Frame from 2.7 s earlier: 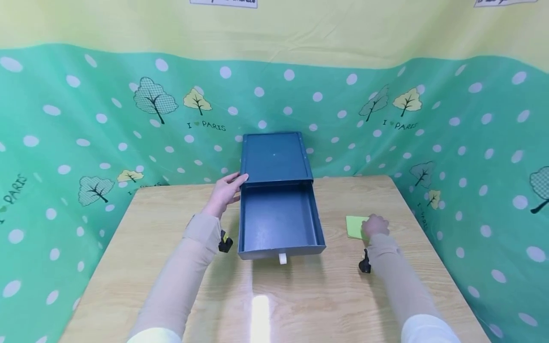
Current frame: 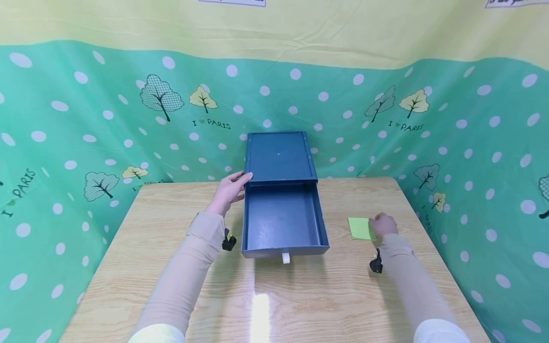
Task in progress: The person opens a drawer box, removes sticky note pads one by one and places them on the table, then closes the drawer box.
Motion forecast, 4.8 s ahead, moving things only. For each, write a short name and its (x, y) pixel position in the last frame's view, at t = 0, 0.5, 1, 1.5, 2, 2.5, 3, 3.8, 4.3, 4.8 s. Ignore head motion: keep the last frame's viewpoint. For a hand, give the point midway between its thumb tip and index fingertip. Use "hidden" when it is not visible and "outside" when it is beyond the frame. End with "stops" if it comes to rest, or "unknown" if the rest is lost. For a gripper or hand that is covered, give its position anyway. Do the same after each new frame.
right hand: (374, 221) (374, 213) (358, 203) (348, 195) (343, 187) (327, 190) (315, 199) (293, 236) (287, 266) (288, 278)

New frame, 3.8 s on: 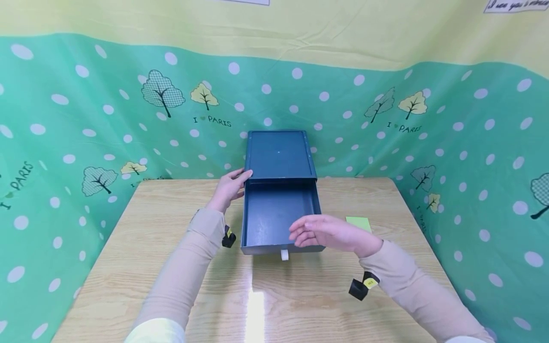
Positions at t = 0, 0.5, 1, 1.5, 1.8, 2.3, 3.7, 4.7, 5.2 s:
right hand: (293, 233) (287, 263) (287, 274) (280, 265) (277, 267) (275, 268) (276, 264) (273, 257) (272, 253)

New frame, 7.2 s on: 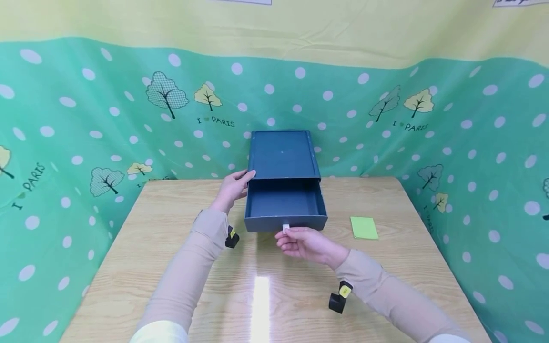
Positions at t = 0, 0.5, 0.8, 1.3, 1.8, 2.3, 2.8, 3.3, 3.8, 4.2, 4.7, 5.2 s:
blue drawer with white pull tab: (286, 207) (285, 206) (285, 205) (286, 203) (285, 201) (285, 199) (285, 199) stops
right hand: (278, 237) (277, 234) (278, 232) (278, 227) (277, 223) (276, 220) (277, 216) (276, 214) (276, 212) (277, 210) (276, 208) (275, 204)

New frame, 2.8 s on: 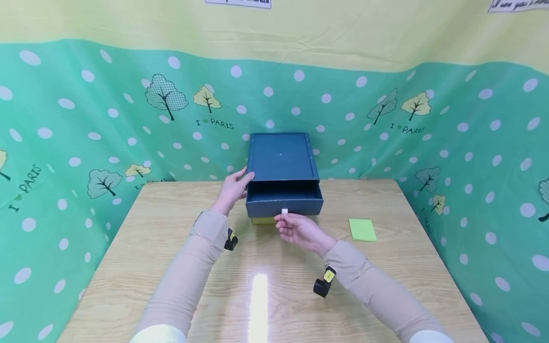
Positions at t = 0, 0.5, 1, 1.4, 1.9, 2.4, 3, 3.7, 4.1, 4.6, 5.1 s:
right hand: (276, 217) (275, 215) (275, 213) (276, 211) (275, 209) (274, 206) (275, 201) (275, 196) stops

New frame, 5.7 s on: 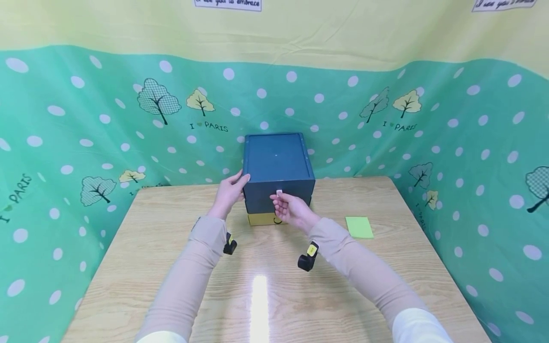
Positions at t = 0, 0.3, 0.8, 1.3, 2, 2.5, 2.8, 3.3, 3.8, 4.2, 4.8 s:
blue drawer with black loop handle: (269, 207) (269, 207) (269, 207) (269, 207) (269, 207) (269, 207) (269, 207) (269, 207) (269, 207) (281, 208) (284, 207)
right hand: (270, 195) (273, 197) (275, 207) (278, 219) (276, 226) (279, 214) (277, 213) (274, 213) stops

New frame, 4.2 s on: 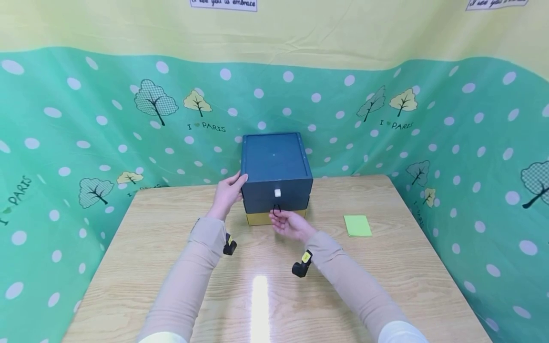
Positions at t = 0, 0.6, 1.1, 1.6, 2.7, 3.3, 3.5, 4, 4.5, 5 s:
right hand: (270, 213) (270, 214) (270, 215) (271, 217) (271, 221) (272, 224) (272, 224) (272, 226) (272, 229) (272, 231)

